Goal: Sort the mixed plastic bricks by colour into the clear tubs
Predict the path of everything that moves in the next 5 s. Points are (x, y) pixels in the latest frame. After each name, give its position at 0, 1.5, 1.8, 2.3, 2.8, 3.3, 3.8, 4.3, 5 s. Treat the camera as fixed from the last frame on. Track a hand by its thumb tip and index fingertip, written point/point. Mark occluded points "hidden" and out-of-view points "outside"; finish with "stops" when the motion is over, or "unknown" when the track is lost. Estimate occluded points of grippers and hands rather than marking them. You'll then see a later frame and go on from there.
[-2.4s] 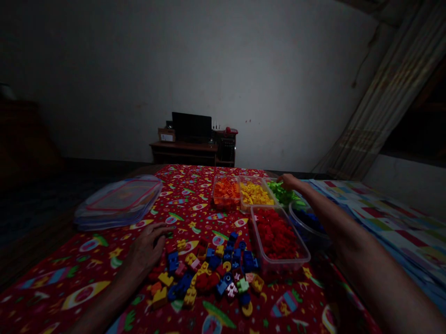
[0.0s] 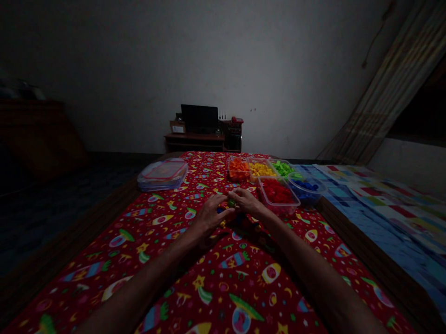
left hand: (229, 206)/(230, 199) (223, 204)/(224, 197) (223, 204)/(224, 193) (201, 199)/(202, 197) (201, 201)/(204, 198) (203, 202)/(206, 198) (211, 207)/(213, 201) (209, 205)/(213, 201) (222, 199)/(226, 198)
right hand: (227, 193)/(231, 199) (225, 196)/(226, 206) (231, 200)/(232, 206) (282, 162)/(281, 165) (279, 154)/(278, 157) (244, 183)/(240, 187) (233, 194)/(225, 185) (246, 199)/(240, 198) (236, 187)/(232, 189)

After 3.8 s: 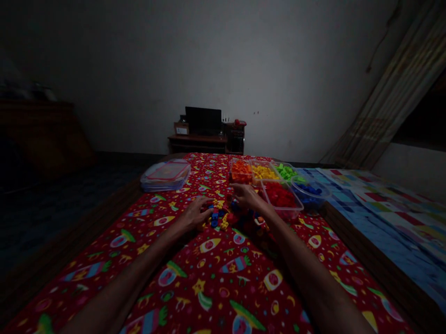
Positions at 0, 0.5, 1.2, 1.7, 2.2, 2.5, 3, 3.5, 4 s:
left hand: (213, 209)/(215, 203) (210, 207)/(215, 203) (224, 202)/(228, 200) (214, 199)/(218, 192) (211, 208)/(217, 204) (212, 202)/(217, 200) (222, 212)/(225, 211) (224, 200)/(227, 196) (231, 203)/(233, 180)
right hand: (235, 196)/(227, 188) (248, 202)/(242, 200) (238, 190)/(234, 191) (245, 196)/(241, 197) (245, 214)/(244, 212) (241, 200)/(241, 203) (236, 196)/(237, 202) (229, 196)/(228, 200) (231, 195)/(230, 192)

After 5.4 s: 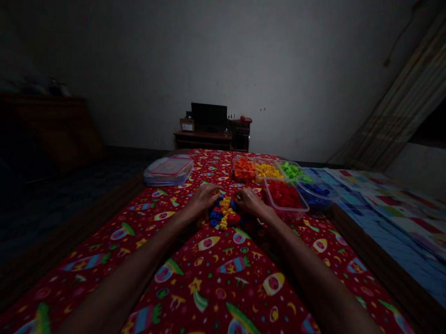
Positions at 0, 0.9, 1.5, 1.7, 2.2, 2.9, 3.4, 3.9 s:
handful of yellow bricks: (224, 203) (228, 194) (246, 181) (260, 160) hidden hidden hidden hidden
left hand: (219, 197)/(224, 191) (224, 195)/(229, 182) (217, 193)/(222, 177) (212, 190)/(219, 182) (210, 190)/(216, 183) (201, 211)/(207, 206) (200, 206)/(207, 205) (204, 216)/(205, 217)
right hand: (238, 199)/(235, 201) (225, 189)/(227, 197) (240, 180)/(243, 182) (256, 161)/(259, 161) (266, 152)/(267, 152) (234, 204)/(234, 207) (233, 208)/(226, 202) (224, 215)/(223, 215)

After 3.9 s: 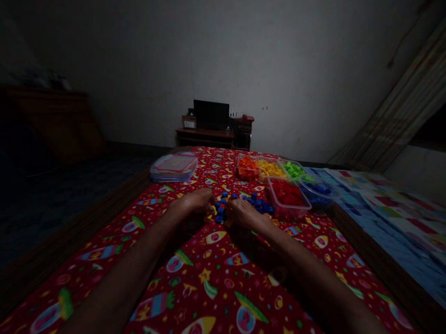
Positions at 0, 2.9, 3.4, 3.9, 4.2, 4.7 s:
handful of yellow bricks: (227, 219) (246, 199) hidden hidden hidden hidden
left hand: (210, 212)/(211, 213) (227, 182)/(229, 170) (214, 178)/(218, 176) (215, 180)/(218, 180) (217, 182)/(221, 182) (212, 217)/(215, 218)
right hand: (230, 212)/(228, 212) (240, 188)/(242, 191) unknown

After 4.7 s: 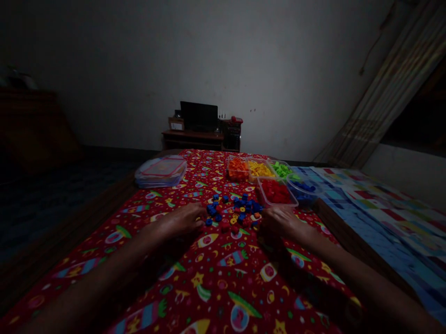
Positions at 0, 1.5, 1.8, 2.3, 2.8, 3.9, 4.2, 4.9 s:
handful of yellow bricks: (234, 219) (226, 204) (223, 203) (227, 199) (236, 202) (252, 180) hidden hidden
left hand: (203, 220)/(206, 221) (223, 209)/(224, 208) (227, 207)/(227, 207) (229, 200)/(227, 200) (233, 205)/(238, 196) (200, 176)/(197, 167) (193, 185)/(191, 178) (197, 190)/(201, 188)
right hand: (266, 219)/(264, 221) (243, 209)/(238, 211) (242, 208)/(240, 212) (236, 200)/(229, 199) (236, 189)/(230, 196) (243, 181)/(245, 179) unknown

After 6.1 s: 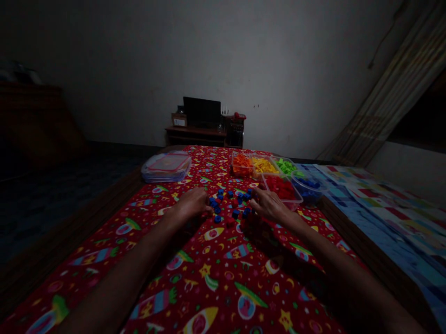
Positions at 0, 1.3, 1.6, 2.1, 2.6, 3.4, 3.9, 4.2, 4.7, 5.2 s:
handful of blue bricks: (242, 197) (242, 197) (242, 197) (227, 195) (212, 193) (224, 188) (222, 188) (226, 191) (237, 185) (234, 188)
left hand: (211, 209)/(205, 211) (207, 190)/(208, 194) (208, 201)/(210, 198) (213, 205)/(213, 203) (214, 199)/(214, 192) (218, 193)/(218, 190) (222, 191)/(224, 182) (220, 190)/(224, 185) (220, 194)/(224, 192) (229, 187)/(225, 180)
right hand: (252, 201)/(252, 201) (245, 152)/(246, 154) (243, 170)/(242, 175) (228, 196)/(227, 198) (225, 188)/(229, 193) (231, 183)/(232, 188) unknown

